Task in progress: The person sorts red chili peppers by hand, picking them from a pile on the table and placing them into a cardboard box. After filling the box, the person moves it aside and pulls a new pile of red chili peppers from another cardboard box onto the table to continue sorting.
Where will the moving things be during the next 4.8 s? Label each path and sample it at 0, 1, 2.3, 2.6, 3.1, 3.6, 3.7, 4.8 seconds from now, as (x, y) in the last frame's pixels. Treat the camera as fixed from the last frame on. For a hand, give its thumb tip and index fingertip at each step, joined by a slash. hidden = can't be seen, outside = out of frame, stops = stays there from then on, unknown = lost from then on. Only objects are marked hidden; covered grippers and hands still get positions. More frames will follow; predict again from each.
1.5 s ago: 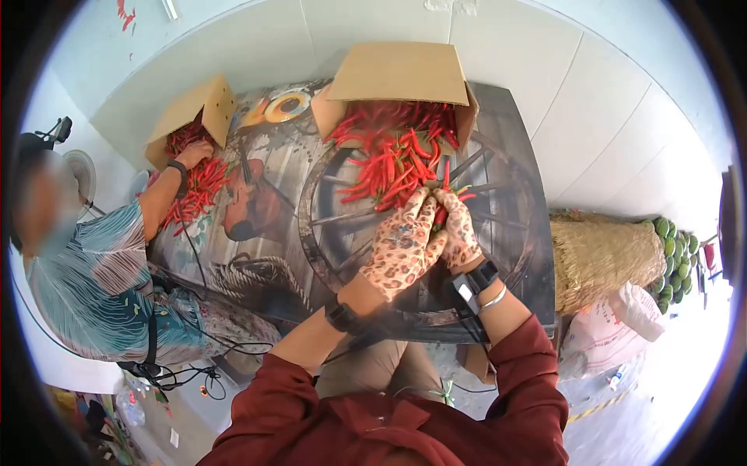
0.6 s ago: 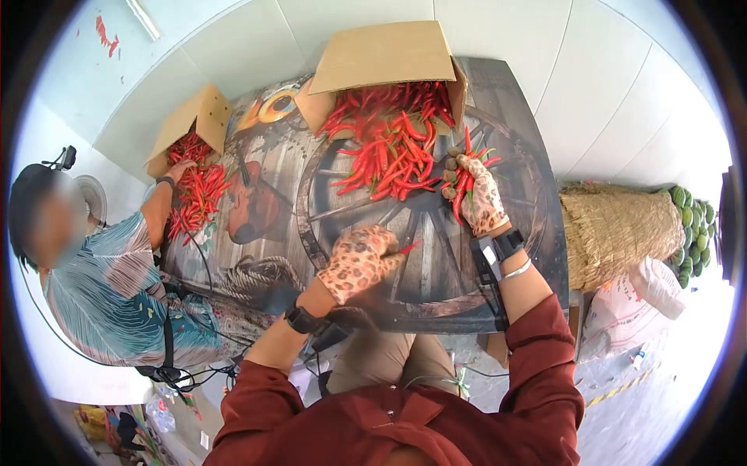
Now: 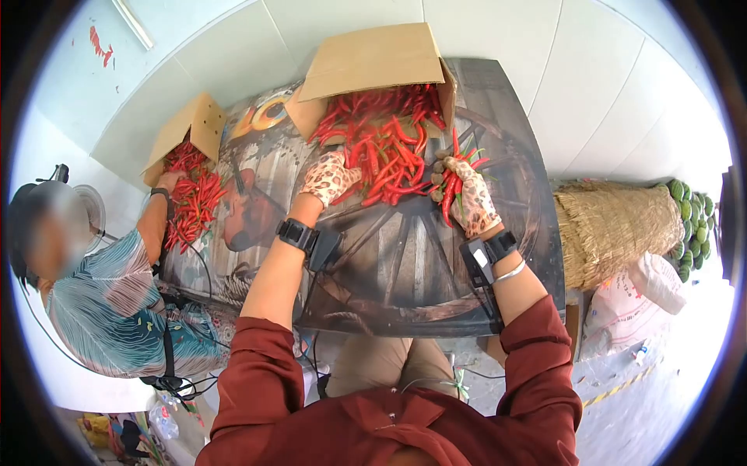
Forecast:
bunch of red chili peppers: hidden (317, 164) (311, 181) (342, 172) (356, 187) (322, 174) (337, 170) (379, 179)
left hand: (358, 170)/(343, 160) (331, 172)/(325, 168) (320, 184)/(325, 186) (355, 182)/(358, 179) (356, 202)/(350, 177) (340, 181)/(335, 182) (351, 179)/(347, 178) (389, 184)/(389, 166)
right hand: (454, 160)/(439, 156) (451, 159)/(438, 156) (448, 162)/(435, 160) (448, 161)/(435, 159) (447, 162)/(434, 161) (448, 163)/(434, 163) (444, 167)/(432, 164) (438, 168)/(429, 168)

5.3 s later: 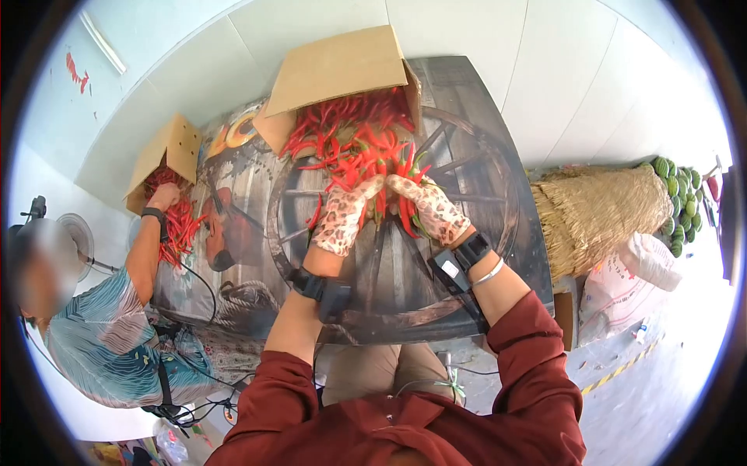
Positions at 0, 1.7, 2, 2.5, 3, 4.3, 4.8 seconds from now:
bunch of red chili peppers: (405, 192) (404, 192) (402, 197) (400, 199) (414, 199) (538, 365) (534, 358)
single red chili pepper: hidden hidden hidden (352, 151) (337, 275) (339, 272) (344, 265)
left hand: (379, 190)/(379, 179) (381, 160)/(381, 139) (394, 137)/(393, 138) (324, 138)/(335, 136) (316, 264)/(327, 266) (314, 268)/(323, 263) (321, 268)/(327, 260)
right hand: (393, 181)/(383, 174) (393, 200)/(385, 170) (393, 200)/(385, 177) (394, 204)/(385, 184) (402, 193)/(400, 182) (545, 369)/(547, 338) (542, 359)/(542, 333)

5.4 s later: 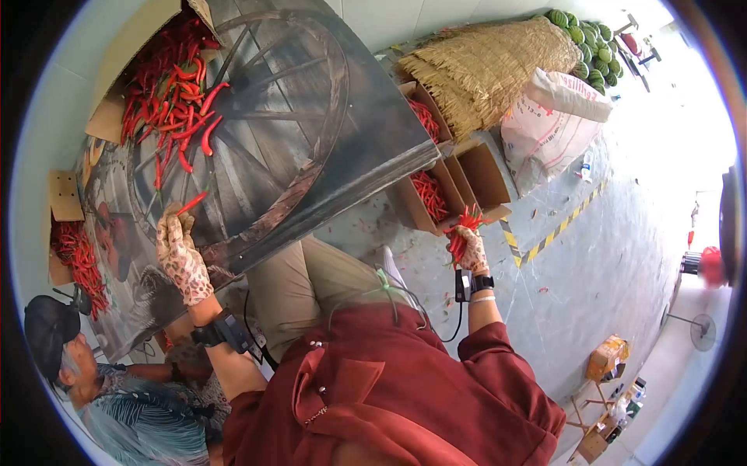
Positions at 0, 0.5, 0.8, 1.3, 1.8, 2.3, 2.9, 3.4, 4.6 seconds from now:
bunch of red chili peppers: (463, 231) (449, 188) hidden hidden hidden hidden hidden hidden hidden
single red chili pepper: (191, 204) (193, 205) (193, 204) (224, 221) (298, 268) hidden hidden hidden hidden
left hand: (169, 219)/(172, 207) (171, 219)/(174, 207) (170, 218)/(174, 206) (197, 228)/(204, 217) (272, 265)/(282, 257) (239, 249)/(259, 251) (241, 254)/(252, 249) (215, 257)/(236, 268) (130, 169)/(124, 156)
right hand: (459, 227)/(458, 222) (442, 197)/(459, 182) (446, 202)/(453, 195) (409, 237)/(406, 240) (344, 266)/(327, 255) (462, 235)/(452, 231) (478, 205)/(474, 197) (271, 75)/(275, 95) (202, 60)/(209, 79)

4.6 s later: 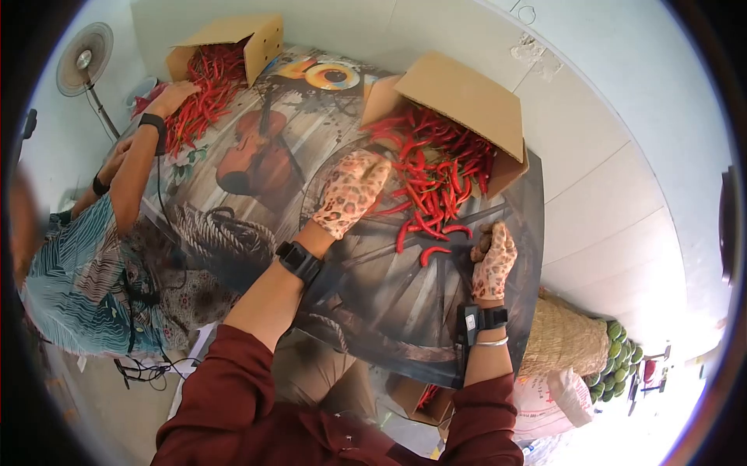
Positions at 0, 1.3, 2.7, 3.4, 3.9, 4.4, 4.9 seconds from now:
bunch of red chili peppers: hidden hidden (409, 205) (414, 201) (385, 180) (383, 188) (377, 181)
left hand: (377, 181)/(386, 166) (409, 211)/(409, 185) (409, 218)/(405, 198) (413, 214)/(409, 188) (397, 176)/(401, 182) (389, 169)/(396, 177) (384, 169)/(391, 173)
right hand: (501, 222)/(484, 231) (489, 225)/(476, 226) (485, 224)/(475, 223) (485, 224)/(476, 223) (483, 224)/(475, 222) (479, 225)/(473, 223) (437, 258)/(439, 238)

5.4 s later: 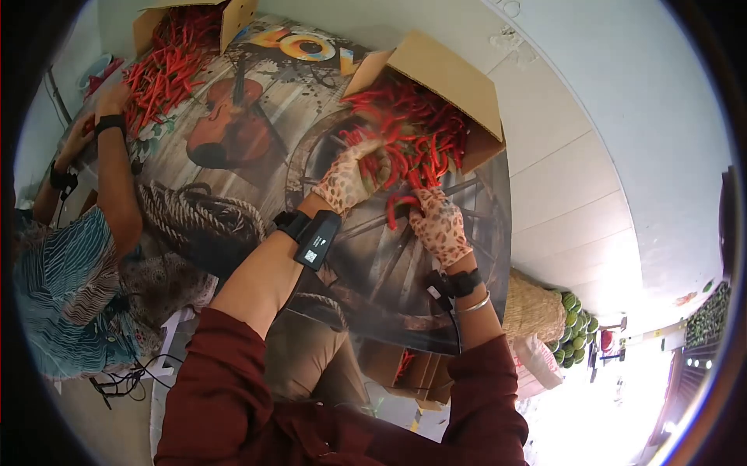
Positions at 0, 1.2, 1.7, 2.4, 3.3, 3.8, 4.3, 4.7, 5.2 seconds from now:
bunch of red chili peppers: (365, 154) (366, 154) (364, 155) (382, 166) stops
left hand: (374, 142)/(381, 144) (371, 137)/(380, 139) (367, 140)/(377, 136) (380, 137)/(393, 142) (385, 152)/(393, 149) stops
right hand: (413, 211)/(418, 190) (435, 217)/(447, 214) (385, 213)/(404, 197) (434, 148)/(434, 152) (469, 206)/(464, 202) (491, 208)/(482, 202) (463, 202)/(457, 205) (428, 201)/(446, 190) (442, 211)/(440, 212)

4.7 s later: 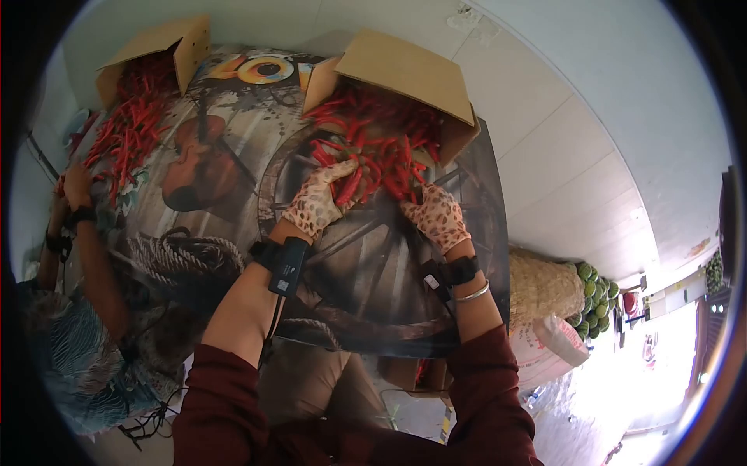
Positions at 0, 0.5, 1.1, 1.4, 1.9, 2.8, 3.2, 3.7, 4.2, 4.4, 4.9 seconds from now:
bunch of red chili peppers: (344, 178) (345, 179) (349, 173) (359, 168) (371, 171) (377, 178) (445, 160) (538, 309) (481, 370) (459, 362) hidden
left hand: (349, 163)/(356, 163) (350, 163)/(357, 160) (354, 193)/(357, 156) (357, 191)/(369, 162) (363, 207)/(382, 170) (366, 189)/(374, 155) (348, 140)/(378, 149) (347, 138)/(380, 156) (345, 145)/(382, 159) (340, 141)/(375, 156) (313, 134)/(347, 142)
right hand: (405, 203)/(423, 188) (418, 212)/(418, 213) (359, 179)/(380, 160) (345, 190)/(373, 154) (354, 189)/(372, 159) (362, 185)/(364, 166) (427, 164)/(431, 151) (530, 305)/(533, 298) (475, 372)/(483, 366) (457, 367)/(466, 363) (503, 347)/(501, 343)

